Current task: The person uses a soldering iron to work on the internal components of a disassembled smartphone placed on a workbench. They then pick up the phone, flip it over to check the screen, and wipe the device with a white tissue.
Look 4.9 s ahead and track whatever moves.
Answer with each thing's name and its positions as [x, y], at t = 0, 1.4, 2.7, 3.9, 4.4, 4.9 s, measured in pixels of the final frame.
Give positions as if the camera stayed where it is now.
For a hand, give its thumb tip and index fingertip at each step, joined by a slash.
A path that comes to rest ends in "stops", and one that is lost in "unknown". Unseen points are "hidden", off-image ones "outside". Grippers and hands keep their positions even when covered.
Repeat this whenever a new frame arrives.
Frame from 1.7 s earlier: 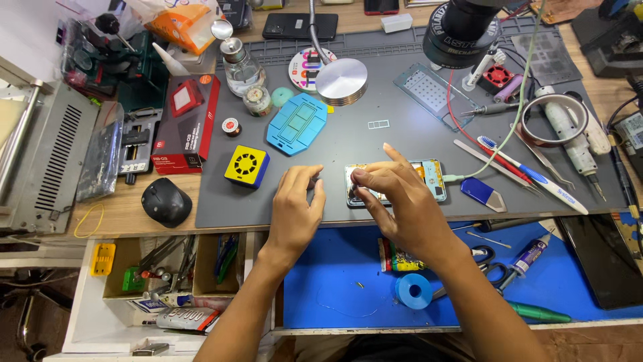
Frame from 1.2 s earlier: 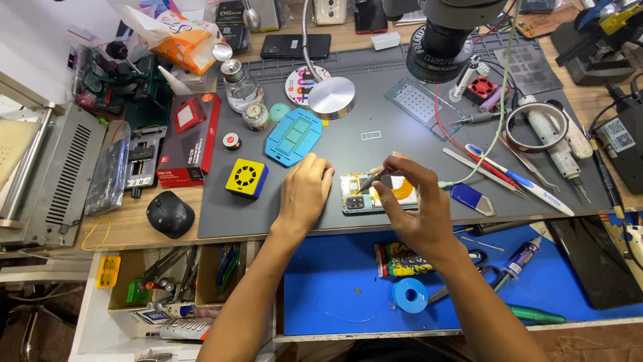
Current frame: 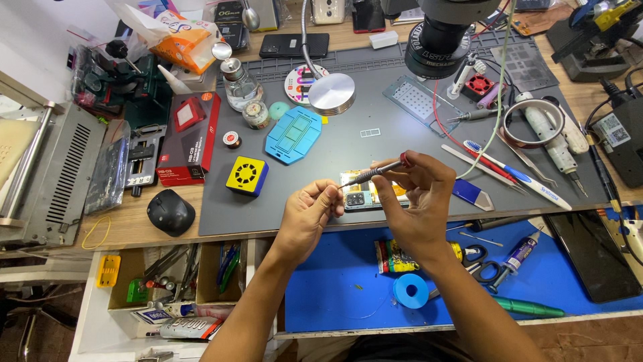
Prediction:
red-capped precision screwdriver: [372, 173] [344, 161] [344, 162] [537, 162] [417, 151] [410, 145]
left hand: [333, 186]/[339, 189] [308, 183]/[307, 165] [316, 187]/[315, 170] [323, 186]/[330, 174] [323, 175]/[328, 163] [322, 175]/[325, 162]
right hand: [377, 184]/[416, 150] [346, 173]/[339, 143] [348, 170]/[341, 146] [527, 179]/[563, 150] [424, 151]/[422, 151] [414, 148]/[413, 143]

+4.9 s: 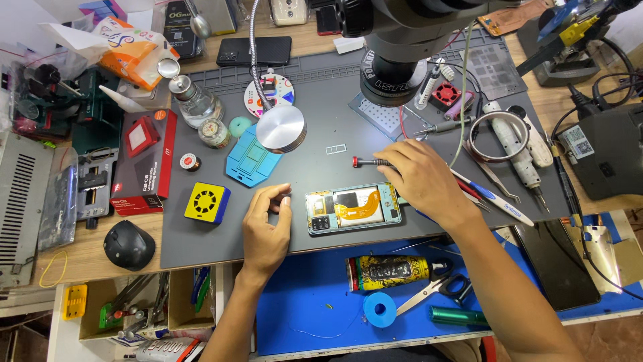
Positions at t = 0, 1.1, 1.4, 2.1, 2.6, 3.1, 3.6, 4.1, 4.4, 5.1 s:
disassembled smartphone: [353, 209] [353, 209] [352, 210] [354, 212] [357, 202] [363, 202] [370, 197] [382, 180] [380, 174] [381, 174]
left hand: [285, 200]/[288, 186] [285, 200]/[289, 186] [283, 200]/[287, 187] [280, 200]/[282, 186] [362, 234]/[334, 177] [371, 230]/[321, 170] [383, 226]/[326, 166] [367, 215]/[329, 167] [363, 215]/[326, 167] [360, 220]/[325, 172]
right hand: [379, 166]/[379, 159] [386, 234]/[373, 229] [361, 233]/[360, 201] [362, 236]/[357, 200] [373, 230]/[369, 200] [375, 225]/[372, 195] [383, 221]/[378, 192] [407, 176]/[382, 185] [406, 162]/[380, 175] [408, 161]/[380, 175]

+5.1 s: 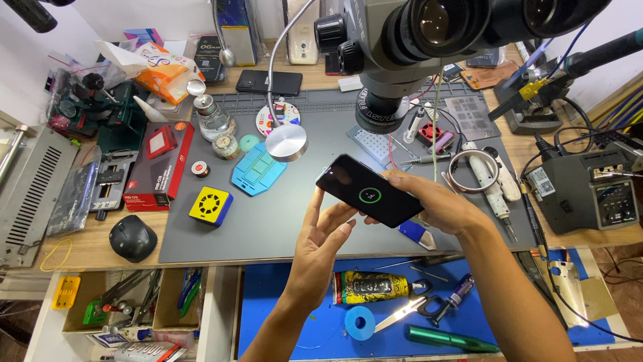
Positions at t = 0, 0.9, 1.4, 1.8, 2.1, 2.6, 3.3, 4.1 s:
disassembled smartphone: [369, 190] [367, 212] [361, 209] [352, 216] [336, 216] [338, 219] [322, 206] [325, 200]
left hand: [346, 224]/[320, 183] [318, 224]/[323, 211] [344, 228]/[340, 214] [340, 240]/[340, 220] [338, 233]/[319, 201] [338, 229]/[300, 195] [315, 207]/[295, 190] [320, 201]/[301, 190]
right hand: [390, 177]/[368, 191] [388, 200]/[376, 216] [384, 193]/[368, 213] [372, 205]/[358, 224] [358, 219]/[338, 220] [355, 236]/[339, 213] [405, 247]/[396, 239] [387, 256]/[380, 250]

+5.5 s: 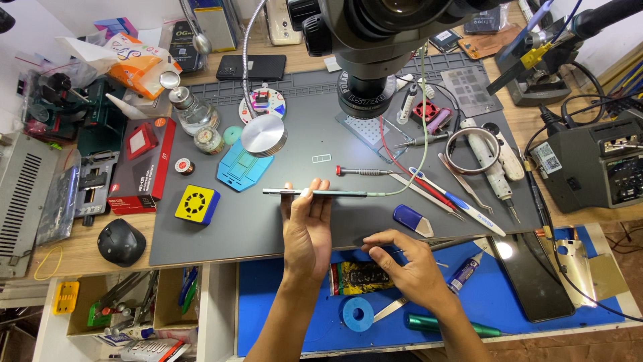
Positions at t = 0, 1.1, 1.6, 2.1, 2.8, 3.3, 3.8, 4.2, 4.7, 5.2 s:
disassembled smartphone: [314, 192] [317, 192] [319, 192] [320, 197] [318, 225] [317, 227] [320, 227] [313, 215] [306, 214] [303, 220]
white tool drawer: [131, 318] [131, 318] [131, 318] [131, 318] [131, 318] [131, 318] [131, 318] [131, 318] [131, 318] [122, 334]
left hand: [308, 195]/[292, 183] [311, 195]/[293, 182] [313, 194]/[292, 184] [317, 199]/[297, 187] [340, 249]/[294, 188] [299, 248]/[265, 203] [285, 245]/[277, 243] [240, 244]/[260, 264] [155, 304]/[179, 300] [159, 341]/[158, 330]
right hand: [372, 250]/[365, 243] [372, 250]/[365, 244] [374, 251]/[366, 247] [351, 202]/[349, 189] [349, 255]/[329, 186] [348, 257]/[328, 194] [348, 255]/[331, 195] [339, 238]/[328, 187] [341, 230]/[333, 183] [349, 249]/[342, 215]

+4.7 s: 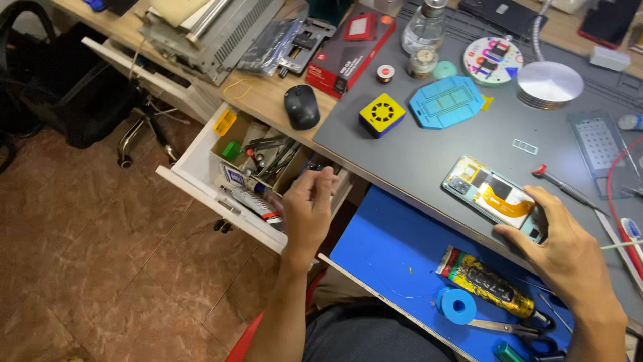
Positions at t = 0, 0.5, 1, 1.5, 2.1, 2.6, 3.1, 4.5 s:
disassembled smartphone: [495, 199] [514, 206] stops
white tissue: hidden hidden hidden outside outside [396, 98] [447, 142] [416, 184]
white tool drawer: [251, 179] [264, 175] [277, 155] [282, 134] stops
left hand: [329, 174]/[336, 184] [294, 201]/[296, 192] [317, 181]/[315, 165] outside outside [353, 70]/[364, 36] [392, 139]/[392, 61] [410, 185]/[417, 197]
right hand: [501, 236]/[527, 190] [513, 261]/[536, 227] [489, 271]/[494, 251] [499, 300]/[502, 277] [482, 282]/[484, 267] [402, 156]/[499, 88] [488, 160]/[560, 143] [425, 188]/[442, 176]

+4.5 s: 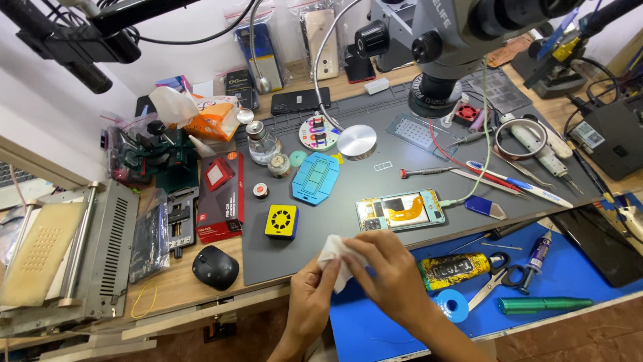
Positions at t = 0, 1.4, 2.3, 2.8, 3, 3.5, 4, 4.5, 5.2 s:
white tissue: [339, 257] [245, 124] [255, 186] [281, 172] [246, 121] [247, 121] [272, 243] [481, 245] [487, 238]
left hand: [336, 261]/[349, 262] [264, 237]/[256, 223] [263, 235]/[262, 224] [268, 233]/[264, 222] [266, 233]/[260, 222] [265, 234]/[262, 224] [260, 240]/[261, 230] [404, 223]/[397, 187] [418, 217]/[405, 192]
right hand: [346, 255]/[347, 239] [259, 132]/[256, 134] [261, 193]/[255, 188] [289, 174]/[282, 169] [251, 128]/[247, 124] [260, 133]/[255, 127] [285, 251]/[273, 246] [488, 247]/[479, 240] [495, 246]/[487, 236]

